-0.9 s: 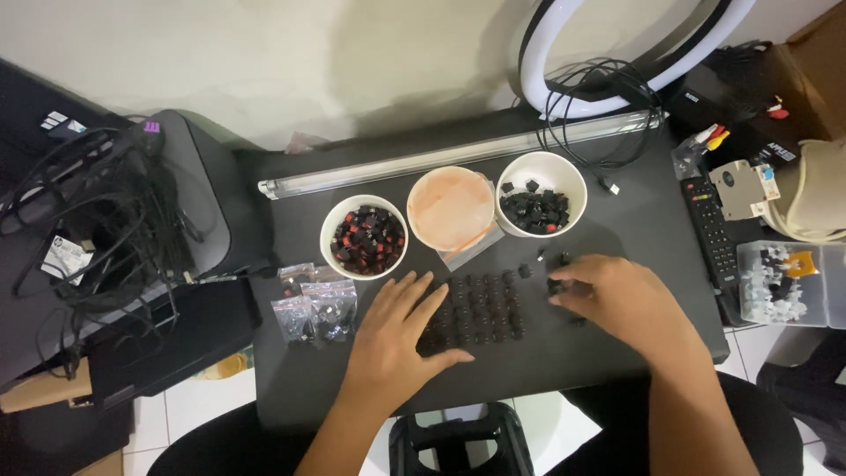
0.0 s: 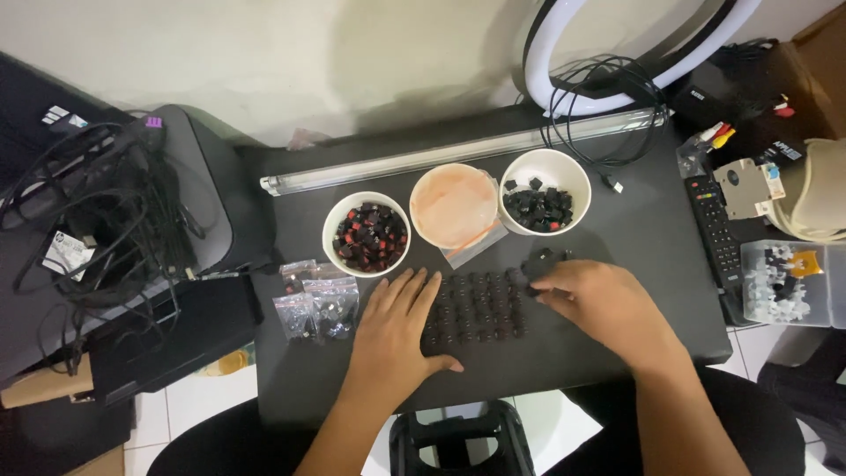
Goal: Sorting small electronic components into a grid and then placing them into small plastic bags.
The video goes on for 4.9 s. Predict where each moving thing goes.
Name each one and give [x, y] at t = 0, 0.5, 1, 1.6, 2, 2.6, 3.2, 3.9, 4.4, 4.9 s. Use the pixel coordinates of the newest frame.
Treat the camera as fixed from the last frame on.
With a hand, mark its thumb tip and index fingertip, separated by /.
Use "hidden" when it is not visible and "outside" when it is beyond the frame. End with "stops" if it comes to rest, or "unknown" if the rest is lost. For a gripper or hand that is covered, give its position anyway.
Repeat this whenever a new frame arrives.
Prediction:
small black keyboard switch: [546, 254] [546, 254] [546, 254] [546, 254] [546, 254] [546, 254] [541, 250] [541, 249] [546, 257] [553, 288]
right hand: [543, 300]/[534, 290] [557, 270]/[557, 247] [540, 298]/[529, 287] [524, 292]/[527, 290] [522, 295]/[528, 297] [522, 293]/[526, 289] [543, 276]/[540, 262] [559, 271]/[550, 265] [554, 266]/[553, 256] [565, 293]/[556, 294]

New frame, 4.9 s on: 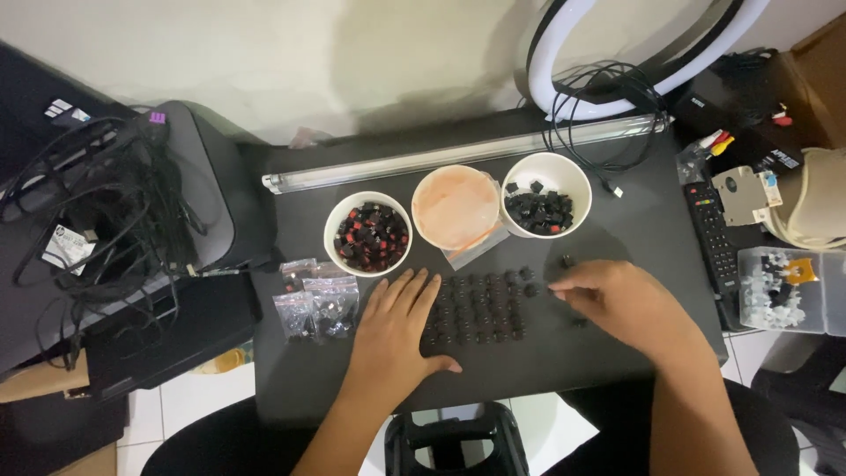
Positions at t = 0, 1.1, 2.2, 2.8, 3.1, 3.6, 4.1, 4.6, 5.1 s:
small black keyboard switch: [553, 291] [540, 307] [533, 306] stops
small black keyboard switch: [566, 260] [566, 260] [566, 260] [566, 260] [566, 260] [566, 260] [566, 260] [569, 264] [566, 290]
right hand: [564, 296]/[555, 297] [552, 317]/[547, 308] [544, 315]/[538, 310] [540, 315]/[539, 313] [541, 313]/[541, 313] [543, 314]/[538, 310] [567, 301]/[560, 299] [584, 280]/[568, 257] [576, 305]/[566, 282]

